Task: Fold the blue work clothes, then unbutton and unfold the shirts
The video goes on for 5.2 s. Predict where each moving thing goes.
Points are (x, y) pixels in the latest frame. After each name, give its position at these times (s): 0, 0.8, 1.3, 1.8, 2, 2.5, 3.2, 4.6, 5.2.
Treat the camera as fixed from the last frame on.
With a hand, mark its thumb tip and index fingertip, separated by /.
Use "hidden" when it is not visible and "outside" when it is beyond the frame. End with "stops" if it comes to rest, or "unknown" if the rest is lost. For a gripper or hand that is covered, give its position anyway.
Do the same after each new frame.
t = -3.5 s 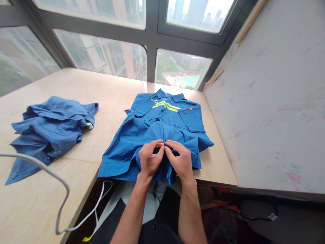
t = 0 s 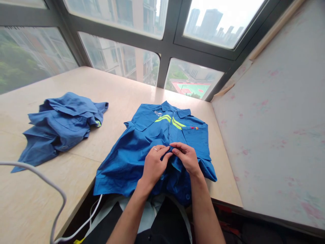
blue work shirt with neon stripes: (164, 144) (164, 146) (163, 146) (162, 148) (163, 148) (163, 148) (164, 148) (164, 151) (164, 153)
left hand: (170, 153)/(171, 149) (164, 152)/(169, 154) (164, 151)/(168, 154) (151, 144)/(153, 147) (153, 145)/(156, 144) (163, 151)/(166, 147) (170, 149)/(166, 139) (153, 140)/(154, 143) (170, 143)/(172, 141)
right hand: (172, 150)/(170, 145) (175, 151)/(171, 149) (170, 149)/(165, 150) (185, 148)/(183, 147) (185, 148)/(184, 146) (168, 147)/(161, 143) (172, 143)/(170, 142) (193, 139)/(188, 139) (185, 138)/(185, 143)

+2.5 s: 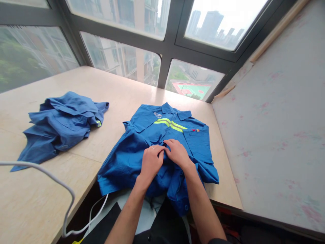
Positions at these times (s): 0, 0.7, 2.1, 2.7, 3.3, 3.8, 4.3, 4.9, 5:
left hand: (163, 151)/(167, 148) (170, 149)/(166, 140) (153, 140)/(154, 143) (170, 143)/(172, 141) (169, 141)/(170, 142) (168, 141)/(170, 142) (167, 141)/(169, 144) stops
right hand: (168, 147)/(161, 143) (173, 144)/(170, 143) (194, 140)/(189, 140) (185, 139)/(186, 143) (172, 143)/(170, 139) (172, 144)/(170, 142) stops

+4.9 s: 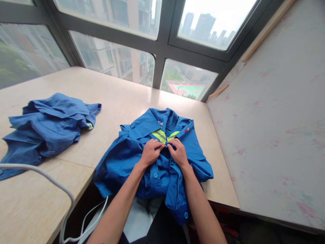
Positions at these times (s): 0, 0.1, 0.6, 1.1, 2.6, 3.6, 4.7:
left hand: (163, 145)/(165, 147) (162, 144)/(164, 147) (158, 142)/(155, 147) (167, 143)/(164, 132) (162, 139)/(165, 138) (154, 134)/(156, 135) (135, 145)/(140, 141)
right hand: (169, 144)/(166, 144) (169, 144)/(167, 144) (192, 142)/(189, 142) (190, 143)/(188, 147) (168, 141)/(165, 137) (178, 136)/(177, 135) (180, 136)/(181, 132)

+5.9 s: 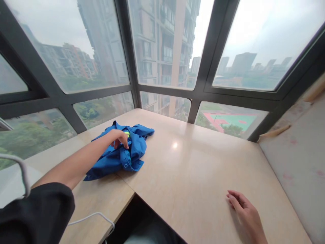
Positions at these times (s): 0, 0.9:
blue work shirt with neon stripes: (120, 116) (128, 144)

